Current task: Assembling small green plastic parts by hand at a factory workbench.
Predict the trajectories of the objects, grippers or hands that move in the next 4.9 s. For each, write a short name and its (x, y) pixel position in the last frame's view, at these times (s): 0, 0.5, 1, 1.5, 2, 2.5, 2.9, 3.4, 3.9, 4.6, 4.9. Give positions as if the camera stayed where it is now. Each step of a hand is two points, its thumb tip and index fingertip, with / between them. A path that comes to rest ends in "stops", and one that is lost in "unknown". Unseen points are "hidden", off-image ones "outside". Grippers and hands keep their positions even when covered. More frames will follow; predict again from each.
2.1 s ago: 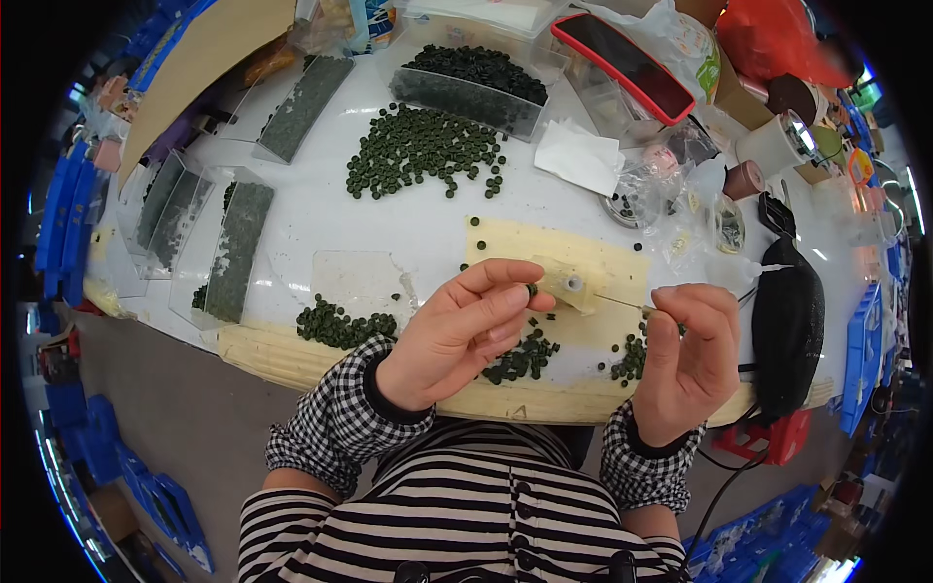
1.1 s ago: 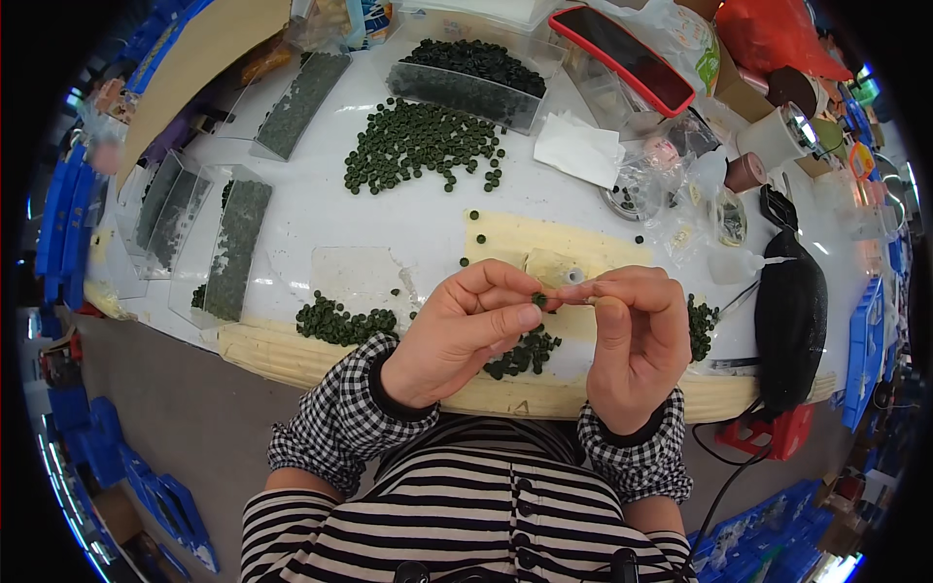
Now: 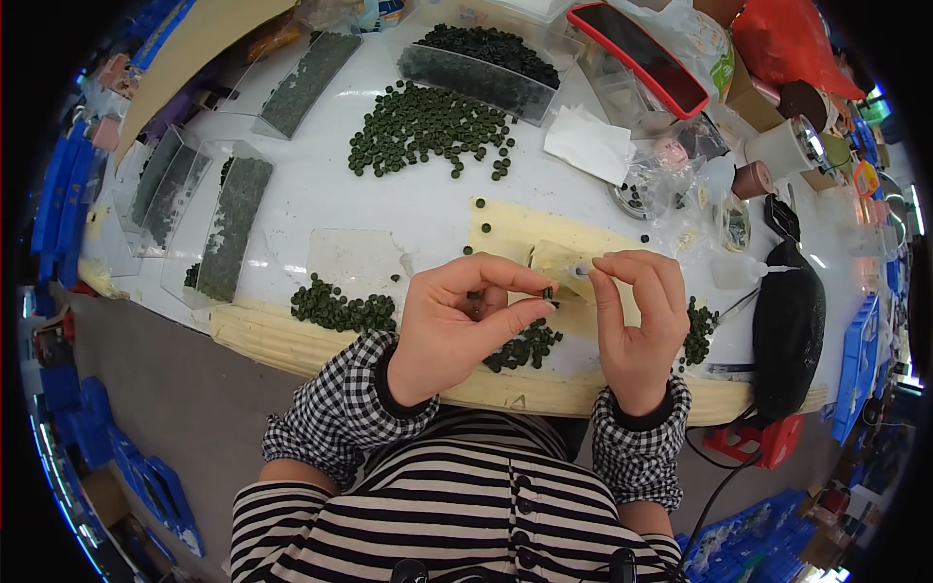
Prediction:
thin needle tool with brass handle: (589, 271) (593, 273) (593, 273) (633, 287) (611, 319) (605, 328) (608, 337) (599, 329) (590, 329) (591, 272) (593, 276)
small round green plastic part: (548, 293) (513, 265) (485, 252) stops
small round green plastic part: hidden hidden hidden hidden (524, 293) (534, 304) (536, 310) (538, 309) (540, 313) (537, 300) (534, 299)
left hand: (539, 311)/(543, 285) (506, 276)/(506, 257) (418, 204)/(429, 179) (441, 227)/(501, 248) (501, 270)/(546, 278) (512, 290)/(545, 285) (516, 314)/(542, 289) (521, 317)/(538, 289) (521, 322)/(536, 290) (524, 313)/(523, 260) (522, 313)/(521, 262)
right hand: (596, 274)/(608, 268) (604, 277)/(619, 254) (602, 278)/(613, 255) (648, 295)/(659, 282) (634, 323)/(643, 305) (623, 331)/(632, 313) (632, 335)/(635, 316) (622, 334)/(619, 311) (595, 326)/(604, 312) (601, 272)/(613, 268) (595, 275)/(607, 254)

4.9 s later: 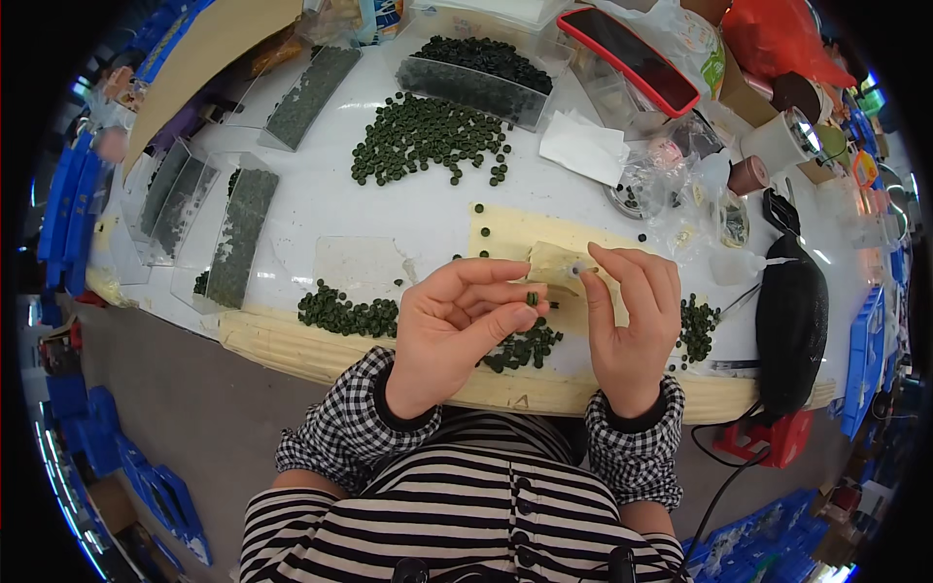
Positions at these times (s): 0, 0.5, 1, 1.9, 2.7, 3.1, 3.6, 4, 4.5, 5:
small round green plastic part: (532, 299) (536, 305) (539, 309) (540, 318) (541, 314) (540, 317) (505, 290) (472, 268) stops
left hand: (520, 312)/(518, 264) (524, 319)/(522, 277) (524, 323)/(528, 293) (523, 331)/(532, 314) (526, 326)/(533, 308) (525, 330)/(537, 310) (490, 299)/(497, 284) (467, 314)/(472, 295) (453, 349)/(476, 321) (476, 313)/(487, 296)
right hand: (592, 274)/(602, 253) (556, 329)/(561, 303) (549, 338)/(550, 306) (543, 350)/(539, 318) (543, 344)/(542, 312) (543, 348)/(542, 313) (573, 327)/(578, 293) (610, 319)/(618, 285) (601, 318)/(607, 287) (601, 323)/(607, 291)

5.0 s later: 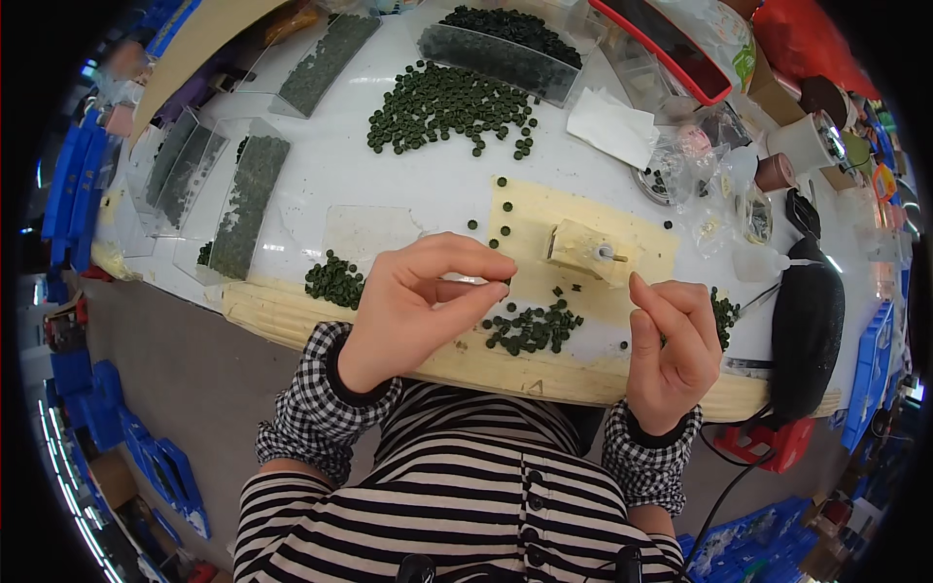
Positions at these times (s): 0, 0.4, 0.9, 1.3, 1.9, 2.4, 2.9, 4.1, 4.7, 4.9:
thin needle tool with brass handle: (617, 257) (617, 257) (617, 257) (616, 254) (607, 312) (600, 315) (634, 287) (619, 254) stops
small round green plastic part: hidden hidden (533, 263) (537, 273) hidden hidden hidden (553, 297) stops
handful of green plastic parts: hidden (501, 265) (503, 294) hidden hidden hidden hidden hidden hidden hidden
left hand: (496, 291)/(508, 274) (483, 233)/(518, 240) (507, 250)/(548, 253) (513, 259)/(550, 253) (542, 290)/(570, 323) (538, 301)/(566, 315) (542, 298)/(566, 312) (543, 312)/(562, 267) (540, 313)/(548, 279) (539, 313)/(552, 279)
right hand: (626, 309)/(636, 277) (628, 305)/(636, 272) (631, 269)/(642, 244) (618, 261)/(628, 237) (623, 303)/(627, 289) (606, 308)/(611, 301) (647, 280)/(653, 277) (565, 339)/(561, 298) unknown

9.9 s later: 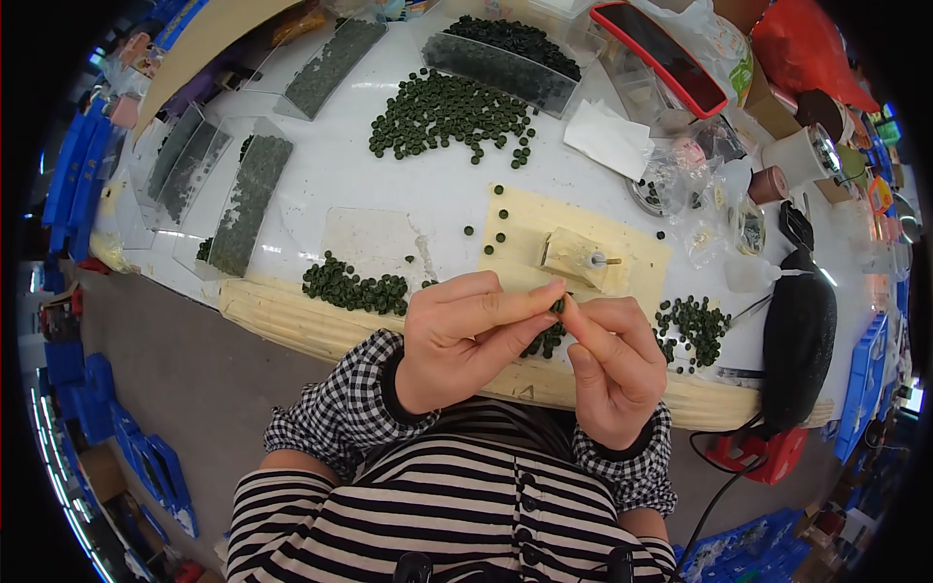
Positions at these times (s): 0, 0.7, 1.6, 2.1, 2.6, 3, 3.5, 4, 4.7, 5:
small round green plastic part: (558, 306) (513, 263) (517, 291) (487, 267) hidden hidden hidden hidden hidden hidden
small round green plastic part: hidden hidden hidden hidden hidden hidden (554, 226) (556, 235) (559, 247) (562, 243)
handful of green plastic parts: hidden hidden hidden hidden (424, 220) (490, 215) hidden hidden (505, 237) hidden
left hand: (536, 321)/(560, 281) (499, 273)/(512, 251) (500, 298)/(506, 285) (479, 274)/(477, 259) (429, 189)/(450, 170) (513, 174)/(552, 180) (528, 207)/(561, 218) (537, 229)/(565, 229) (542, 245)/(563, 233) (535, 240)/(568, 231)
right hand: (559, 346)/(561, 303) (594, 329)/(601, 288) (595, 331)/(600, 298) (596, 332)/(603, 300) (611, 330)/(616, 299) (675, 261)/(688, 223) (631, 257)/(640, 239) (627, 259)/(634, 240) (624, 265)/(632, 244) (615, 276)/(624, 249)

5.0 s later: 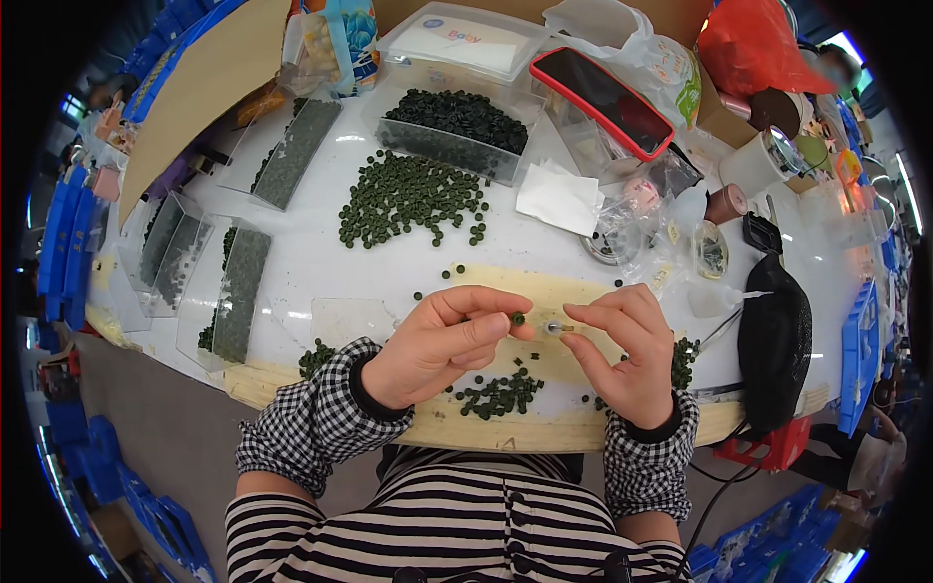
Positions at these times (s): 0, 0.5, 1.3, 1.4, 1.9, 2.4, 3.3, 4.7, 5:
small round green plastic part: (518, 318) (518, 317) (532, 340) stops
left hand: (494, 319)/(522, 306) (499, 318)/(529, 303) (514, 338)/(545, 327) (515, 336)/(546, 325) (513, 332)/(541, 322) (513, 343)/(523, 319) (512, 344)/(517, 325) stops
right hand: (572, 335)/(576, 312) (569, 335)/(571, 315) (578, 336)/(577, 330) (577, 336)/(577, 330) (595, 329)/(598, 323) (567, 324)/(574, 308) (539, 365)/(533, 330) stops

